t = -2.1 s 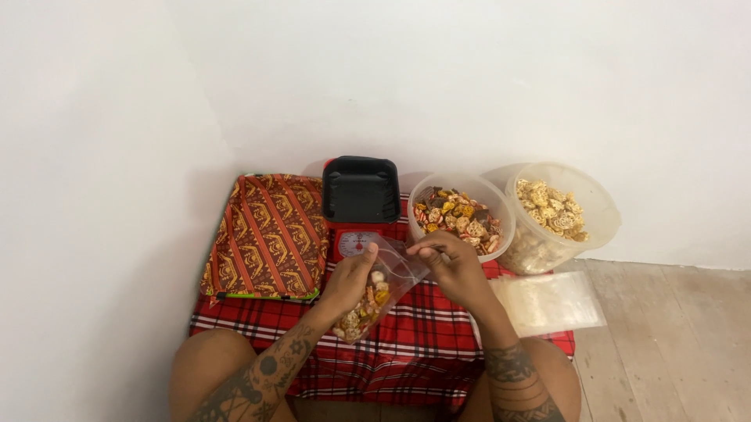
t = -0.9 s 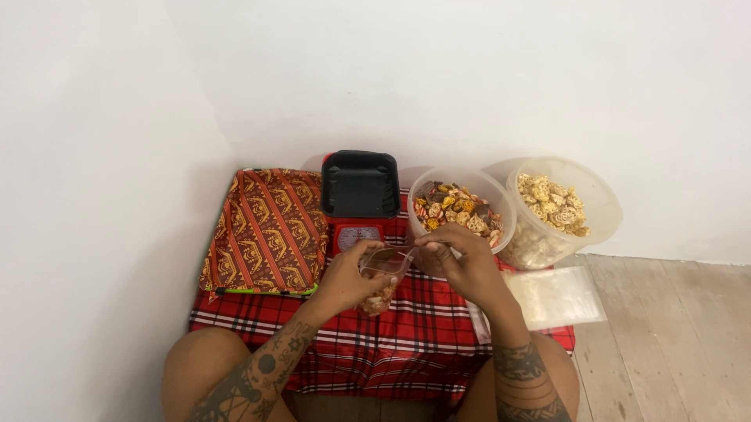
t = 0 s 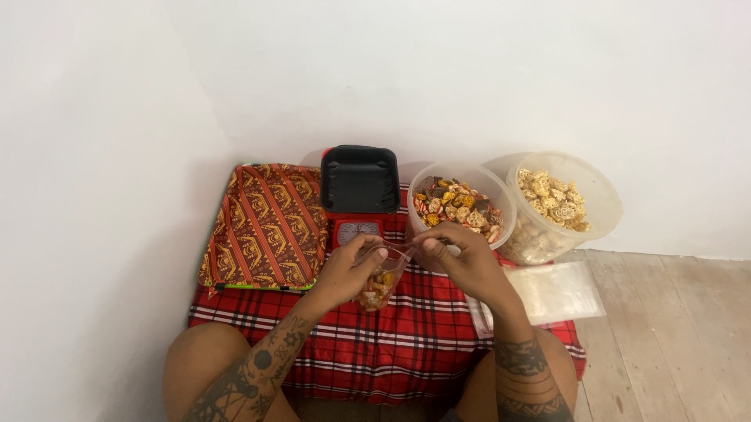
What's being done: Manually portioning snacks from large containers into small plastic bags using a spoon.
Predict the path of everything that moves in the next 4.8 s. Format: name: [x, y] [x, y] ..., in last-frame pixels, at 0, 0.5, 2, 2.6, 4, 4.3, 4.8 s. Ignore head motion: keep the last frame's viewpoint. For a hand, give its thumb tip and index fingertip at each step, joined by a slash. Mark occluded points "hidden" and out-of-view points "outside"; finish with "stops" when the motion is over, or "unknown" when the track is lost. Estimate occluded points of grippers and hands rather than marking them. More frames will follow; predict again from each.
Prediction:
small clear zip bag of mixed snacks: [380, 277] [382, 278] [379, 275] [376, 270] [363, 238] [374, 237] [380, 248]
metal spoon: [406, 249] [407, 248] [410, 248] [404, 241] [462, 207] [463, 206] [474, 205]
left hand: [384, 254]/[382, 244] [375, 258]/[386, 243] [379, 288]/[377, 255] [359, 256]/[373, 243] [390, 250]/[369, 216] [399, 252]/[374, 212] [393, 267]/[374, 227]
right hand: [421, 245]/[411, 243] [425, 243]/[415, 242] [431, 240]/[416, 241] [434, 247]/[424, 238] [471, 205]/[464, 211] [493, 206]/[480, 202] [520, 203]/[507, 200]

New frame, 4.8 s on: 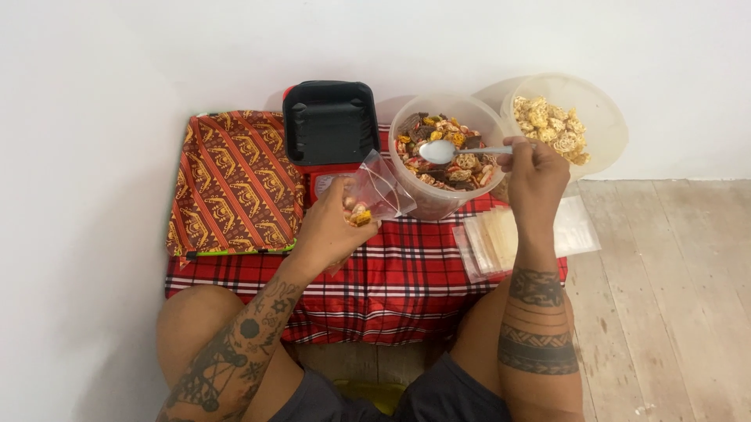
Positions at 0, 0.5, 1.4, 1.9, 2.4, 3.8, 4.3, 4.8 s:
small clear zip bag of mixed snacks: [365, 207] [366, 208] [361, 211] [367, 212] [366, 215] [368, 233] [373, 234] [360, 218]
metal spoon: [467, 151] [456, 157] [476, 156] [453, 159] [463, 159] [399, 207] [405, 215] [483, 149]
left hand: [380, 227]/[357, 184] [375, 230]/[353, 187] [372, 232]/[350, 191] [377, 234]/[357, 194] [374, 235]/[354, 195] [388, 244]/[369, 210] [385, 261]/[372, 231] [379, 246]/[363, 214]
right hand: [518, 146]/[503, 143] [483, 152]/[470, 152] [532, 149]/[516, 148] [481, 150]/[467, 153] [519, 148]/[502, 149] [412, 208]/[398, 203] [414, 215]/[405, 209] [507, 145]/[503, 145]

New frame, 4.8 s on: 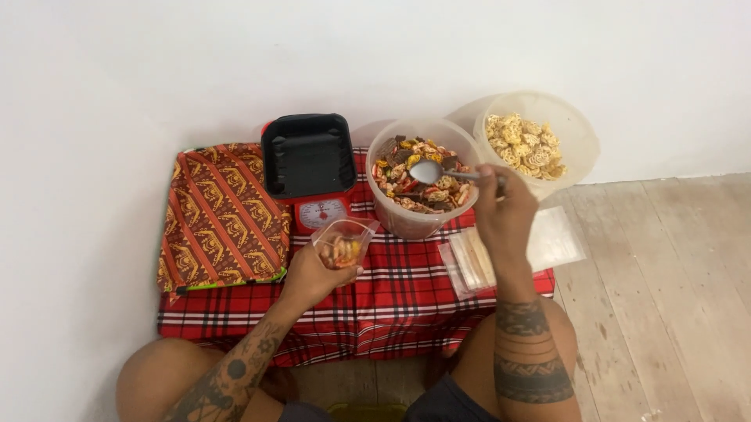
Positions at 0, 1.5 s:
small clear zip bag of mixed snacks: [343, 247] [365, 258]
metal spoon: [456, 175] [435, 189]
left hand: [363, 275]/[346, 243] [366, 284]/[361, 244]
right hand: [480, 170]/[476, 170] [468, 171]/[457, 179]

